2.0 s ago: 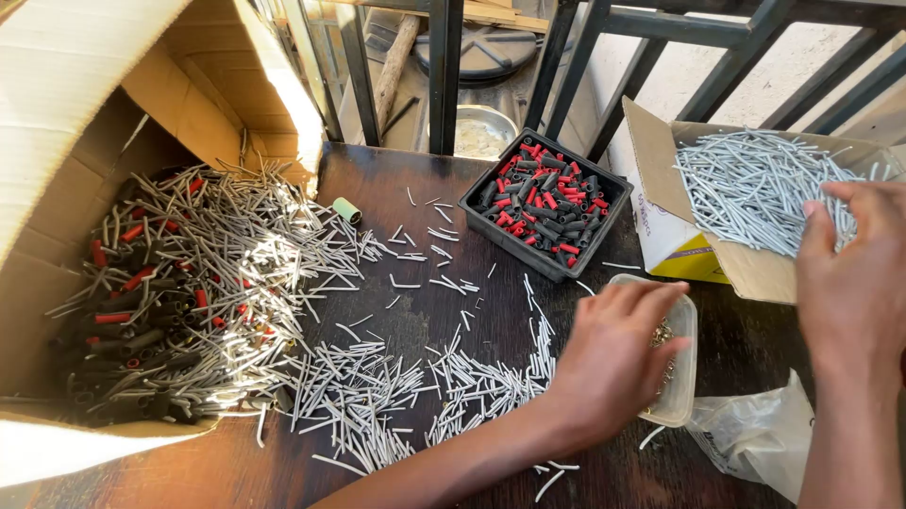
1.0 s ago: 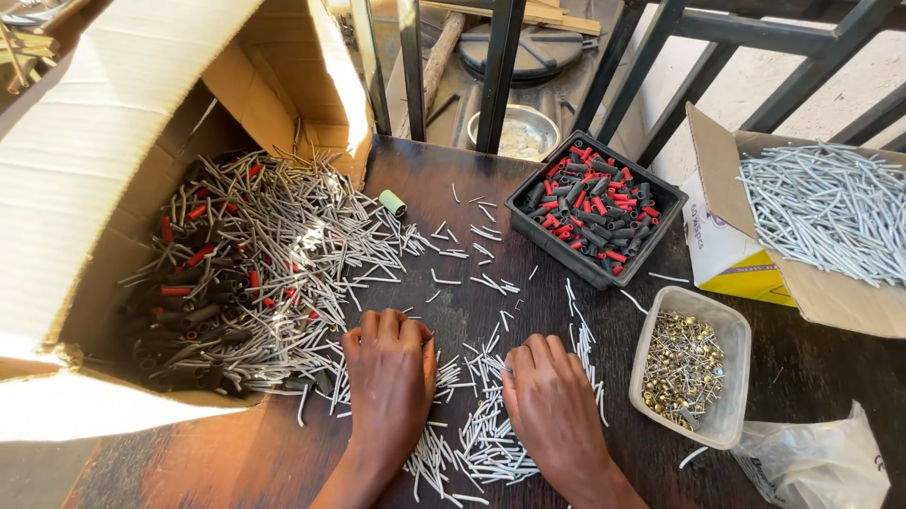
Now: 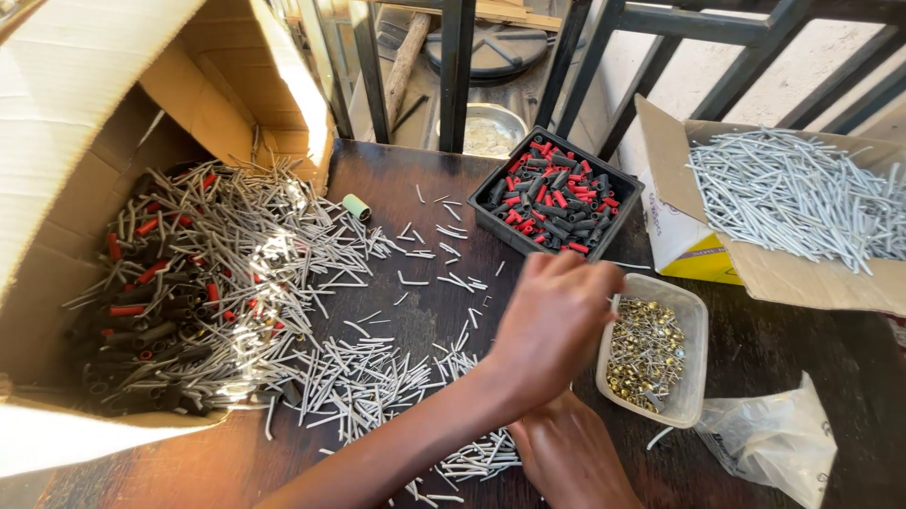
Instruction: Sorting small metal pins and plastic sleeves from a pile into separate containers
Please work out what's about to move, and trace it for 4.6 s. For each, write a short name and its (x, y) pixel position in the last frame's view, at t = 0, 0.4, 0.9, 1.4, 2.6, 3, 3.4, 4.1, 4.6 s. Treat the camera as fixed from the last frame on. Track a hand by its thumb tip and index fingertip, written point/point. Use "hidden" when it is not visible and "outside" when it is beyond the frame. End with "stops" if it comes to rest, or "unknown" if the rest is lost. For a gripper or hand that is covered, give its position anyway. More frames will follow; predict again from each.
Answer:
thin white plastic sleeve: hidden hidden hidden (446, 290) (497, 332) (703, 278) (887, 229) hidden hidden
left hand: (616, 322)/(613, 293) (640, 321)/(635, 301) (383, 260)/(373, 234) (383, 315)/(364, 311) (388, 311)/(387, 319) (557, 340)/(556, 339) (691, 345)/(689, 306) (400, 315)/(383, 314) (362, 345)/(353, 345)
right hand: (518, 421)/(506, 398) (782, 313)/(782, 312) (574, 276)/(574, 279) (458, 296)/(460, 294) (503, 339)/(505, 336) (636, 293)/(638, 289) (853, 208)/(852, 211) (479, 357)/(479, 341) (433, 389)/(423, 365)

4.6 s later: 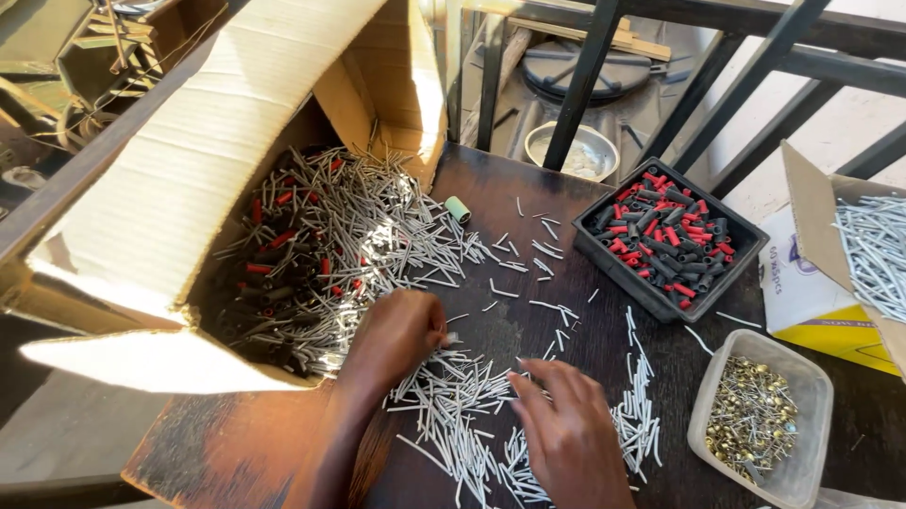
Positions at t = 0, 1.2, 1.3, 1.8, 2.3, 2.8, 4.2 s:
pile of white plastic sleeves: (488, 424) (511, 431) (514, 435) (527, 443) stops
left hand: (450, 343)/(441, 341) (424, 408)/(427, 403) (428, 390)/(428, 381) (480, 390)/(479, 380) (474, 379)/(473, 370) (486, 375)/(484, 368) (445, 395)/(441, 384)
right hand: (517, 402)/(511, 376) (462, 461)/(466, 421) (483, 455)/(485, 426) (508, 389)/(500, 370) (533, 396)/(538, 390) (543, 381)/(549, 380) (546, 386)/(553, 384)

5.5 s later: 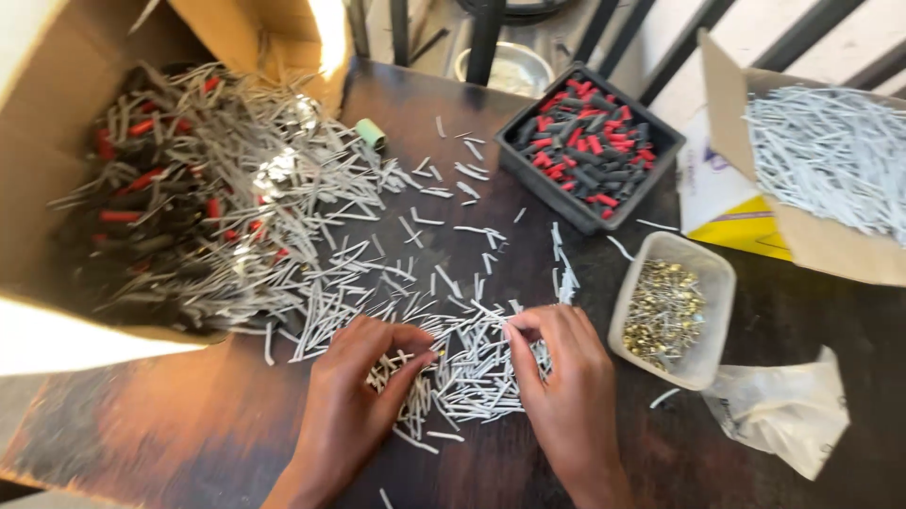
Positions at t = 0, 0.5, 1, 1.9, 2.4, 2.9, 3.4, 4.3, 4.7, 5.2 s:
left hand: (436, 358)/(432, 345) (715, 318)/(717, 318) (444, 276)/(444, 259) (392, 371)/(378, 371) (478, 347)/(465, 346) (702, 311)/(708, 313) (470, 310)/(461, 310) (381, 294)/(369, 292) (377, 291)/(372, 290) (394, 301)/(392, 287)

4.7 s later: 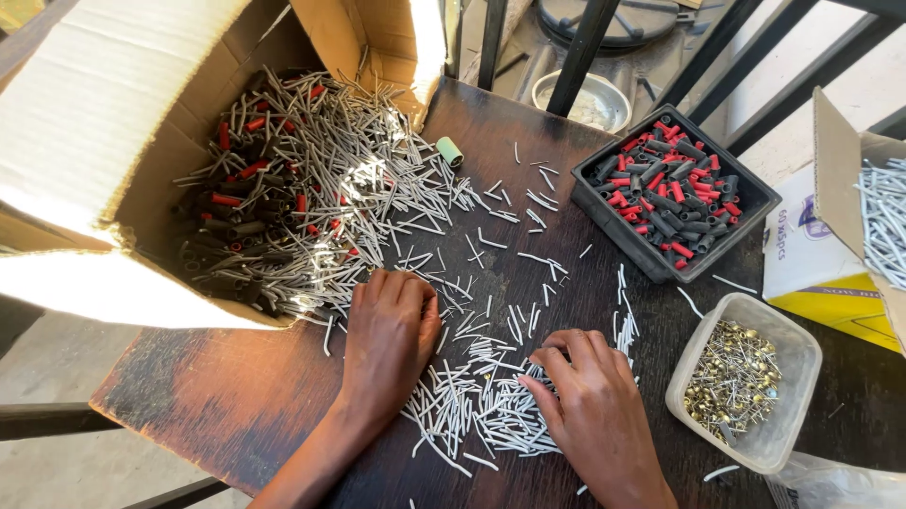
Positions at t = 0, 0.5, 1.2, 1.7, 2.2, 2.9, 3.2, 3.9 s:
thin white plastic sleeve: hidden hidden hidden hidden hidden (526, 357) (575, 336) outside
left hand: (435, 302)/(430, 301) (451, 316)/(451, 302) (428, 327)/(421, 317) (440, 338)/(434, 335) (429, 324)/(425, 322) (440, 325)/(442, 311) (498, 328)/(488, 296) (893, 314)/outside
right hand: (522, 378)/(536, 364) (555, 375)/(566, 369) (573, 373)/(574, 355) (570, 373)/(573, 353) (529, 358)/(536, 351) (530, 364)/(534, 360) (585, 350)/(580, 338) outside

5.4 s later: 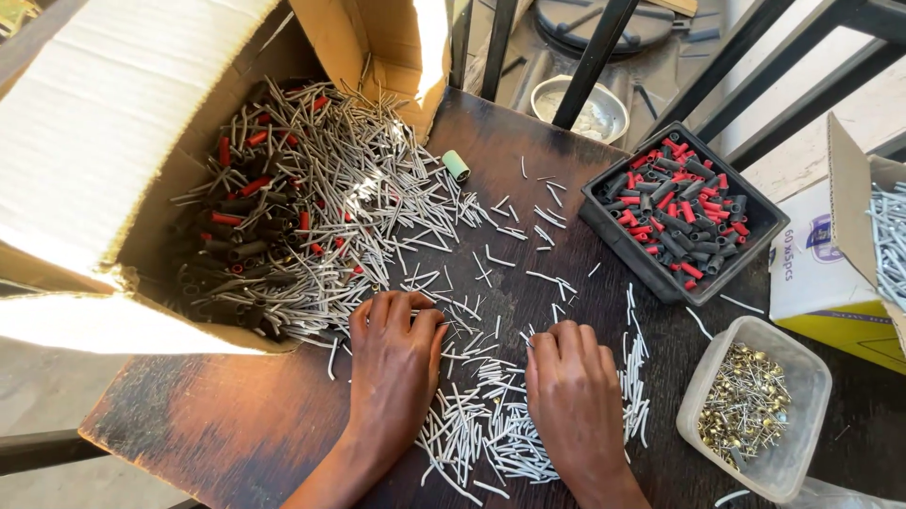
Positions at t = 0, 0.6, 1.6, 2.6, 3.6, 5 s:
left hand: (444, 328)/(440, 321) (453, 336)/(451, 332) (735, 413)/(767, 376) (496, 338)/(485, 345) (495, 343)/(485, 342) (481, 338)/(476, 336)

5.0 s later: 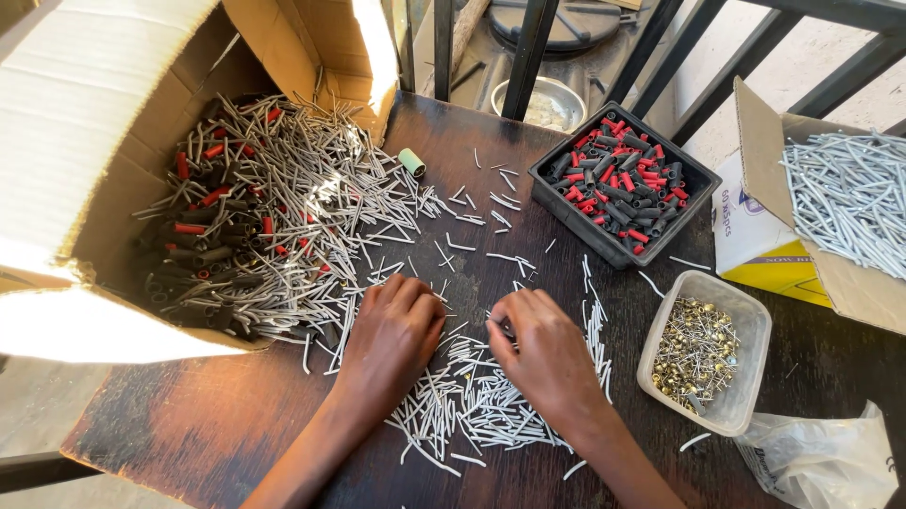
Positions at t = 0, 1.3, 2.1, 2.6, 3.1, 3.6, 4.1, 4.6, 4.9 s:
thin white plastic sleeve: hidden hidden hidden (632, 325) outside hidden hidden hidden hidden
left hand: (442, 319)/(437, 318) (424, 313)/(417, 314) (440, 299)/(434, 298) (478, 289)/(473, 291) (872, 179)/outside (822, 190)/(853, 182) (433, 289)/(427, 289) (441, 297)/(439, 292) (433, 286)/(433, 283)
right hand: (495, 326)/(497, 326) (454, 315)/(458, 313) (489, 306)/(472, 301) (641, 334)/(630, 324) (853, 297)/(843, 284) (702, 322)/(699, 319) (472, 314)/(471, 310) (463, 319)/(465, 313) (447, 307)/(458, 314)

